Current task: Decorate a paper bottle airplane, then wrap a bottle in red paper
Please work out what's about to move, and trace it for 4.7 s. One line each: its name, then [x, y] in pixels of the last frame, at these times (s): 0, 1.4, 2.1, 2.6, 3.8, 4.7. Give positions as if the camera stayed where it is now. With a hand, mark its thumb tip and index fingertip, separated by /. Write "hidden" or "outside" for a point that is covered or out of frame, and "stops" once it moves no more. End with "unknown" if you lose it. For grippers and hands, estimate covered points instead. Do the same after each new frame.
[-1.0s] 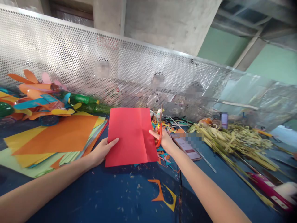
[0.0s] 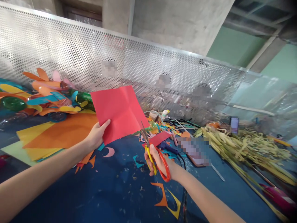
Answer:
large red paper sheet: [119, 114] [122, 114] [121, 113] [121, 112] [129, 120] [128, 119]
left hand: [111, 121]/[113, 118] [114, 121]/[116, 119] [113, 120]/[115, 117] [113, 119]/[115, 118] [119, 125]/[120, 124] [119, 125]/[120, 123]
right hand: [147, 142]/[142, 159] [147, 146]/[142, 157] [148, 145]/[149, 158] [148, 145]/[150, 160] [157, 139]/[142, 157] [151, 141]/[147, 156]

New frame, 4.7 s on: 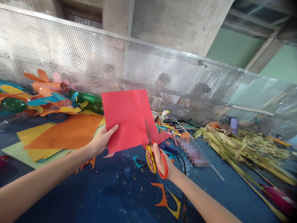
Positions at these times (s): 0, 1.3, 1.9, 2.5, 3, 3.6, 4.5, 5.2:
large red paper sheet: [129, 120] [131, 122] [127, 124] [131, 125] [133, 127] stops
left hand: [119, 126]/[120, 124] [121, 127]/[122, 123] [119, 128]/[120, 125] [123, 128]/[124, 126] [124, 129]/[125, 127] stops
right hand: [151, 142]/[148, 156] [155, 140]/[148, 157] [160, 136]/[145, 159] [161, 137]/[148, 157] [156, 138]/[141, 151] [156, 140]/[143, 152] [154, 141]/[152, 158] [153, 141]/[147, 155]

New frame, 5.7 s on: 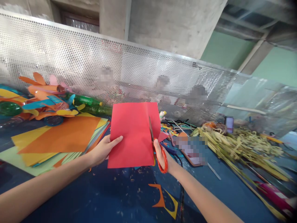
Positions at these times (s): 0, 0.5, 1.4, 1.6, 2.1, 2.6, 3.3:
large red paper sheet: [133, 135] [133, 135] [132, 137] [132, 137] [131, 137] [117, 139] [122, 136]
scissors with red and yellow handles: [154, 149] [156, 149] [156, 148] [156, 148] [156, 148] [148, 156] [151, 152]
left hand: [123, 137]/[127, 135] [123, 137]/[126, 134] [125, 137]/[128, 136] [125, 137]/[128, 136] [125, 138]/[128, 138] [119, 116]/[112, 95] [129, 116]/[133, 97]

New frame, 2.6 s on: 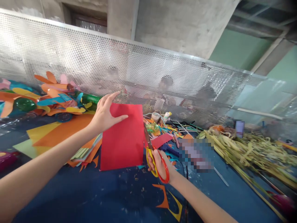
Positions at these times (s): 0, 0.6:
large red paper sheet: [123, 138] [129, 135]
left hand: [126, 116]/[120, 95] [137, 116]/[141, 97]
right hand: [152, 149]/[150, 162] [154, 155]/[156, 161]

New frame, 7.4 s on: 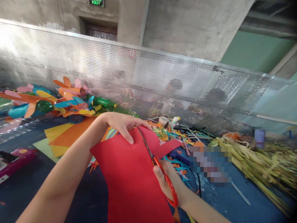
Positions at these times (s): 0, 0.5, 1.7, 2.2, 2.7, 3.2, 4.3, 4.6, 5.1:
large red paper sheet: [133, 176] [132, 175] [132, 176] [131, 177] [127, 175] [119, 168] [120, 166] [121, 165] [127, 161]
scissors with red and yellow handles: [158, 167] [158, 166] [158, 166] [157, 166] [157, 164] [175, 171] [175, 181] stops
red paper strip: [151, 139] [151, 139] [154, 141] [154, 141] [153, 141] [141, 146] [138, 154] [145, 154] [174, 140]
left hand: [133, 145]/[156, 132] [133, 145]/[155, 133] [134, 147]/[157, 134] [134, 148]/[157, 134] [133, 144]/[153, 131] [129, 138]/[142, 132] [137, 135]/[150, 125] [141, 143]/[158, 128] [136, 130]/[147, 116]
right hand: [152, 165]/[159, 177] [153, 165]/[152, 176] [153, 164]/[144, 169] [151, 162]/[152, 175] [155, 165]/[159, 175] [171, 163]/[177, 174] [148, 166]/[145, 151] [146, 158]/[144, 152] [176, 137]/[177, 131]

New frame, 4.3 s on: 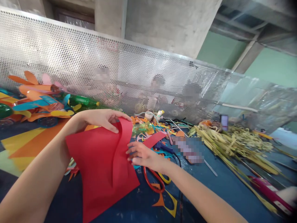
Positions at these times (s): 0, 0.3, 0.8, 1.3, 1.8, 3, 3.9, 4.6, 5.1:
large red paper sheet: [101, 167] [101, 166] [110, 161] [112, 159] [118, 151] [144, 140] [147, 145] [156, 151] [153, 157]
red paper strip: [122, 152] [130, 150] [159, 133] [154, 126] [156, 123] [159, 122] stops
clear yellow-green plastic bottle: [141, 129] [141, 129] [141, 129] [141, 129] [141, 129] hidden [127, 132] [127, 134] [127, 136]
left hand: [119, 132]/[132, 121] [122, 140]/[140, 124] [118, 128]/[130, 112] [122, 126]/[130, 118] [123, 122]/[127, 119] [137, 136]/[134, 121] [130, 140]/[139, 129] [134, 130]/[137, 130] [139, 133]/[144, 129]
right hand: [132, 162]/[129, 147] [130, 154]/[129, 148] [160, 130]/[161, 124] [155, 136]/[158, 123] [156, 134]/[156, 127] [152, 138]/[155, 126] [151, 134]/[147, 126] [145, 142]/[146, 124] [142, 144]/[141, 126]

